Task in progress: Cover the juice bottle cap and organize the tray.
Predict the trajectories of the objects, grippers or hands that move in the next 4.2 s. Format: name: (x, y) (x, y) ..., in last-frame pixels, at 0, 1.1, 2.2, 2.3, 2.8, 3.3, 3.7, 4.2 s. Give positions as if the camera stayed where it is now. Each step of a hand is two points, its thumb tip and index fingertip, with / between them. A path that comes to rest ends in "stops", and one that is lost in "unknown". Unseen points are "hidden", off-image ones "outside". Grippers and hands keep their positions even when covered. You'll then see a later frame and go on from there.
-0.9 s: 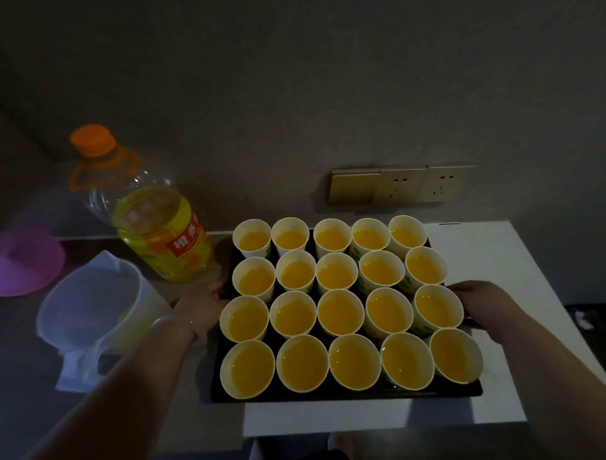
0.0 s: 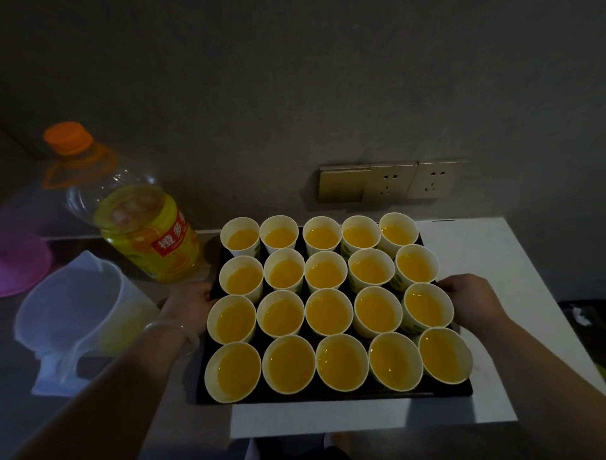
black tray of juice-filled paper cups: (329, 308) (349, 308) (373, 301) (373, 300) (374, 295) (379, 298) (388, 302) (388, 299)
left hand: (226, 297)/(222, 301) (244, 291)/(237, 295) (272, 285)/(271, 287) (272, 284)/(272, 284) (273, 278)/(272, 279) (276, 285)/(275, 290) (282, 284)/(280, 292) (282, 288)/(276, 295)
right hand: (428, 288)/(428, 300) (453, 292)/(453, 302) (471, 282)/(472, 292) (470, 280)/(471, 289) (470, 276)/(472, 284) (472, 281)/(473, 287) (482, 288)/(481, 292) (479, 279)/(483, 289)

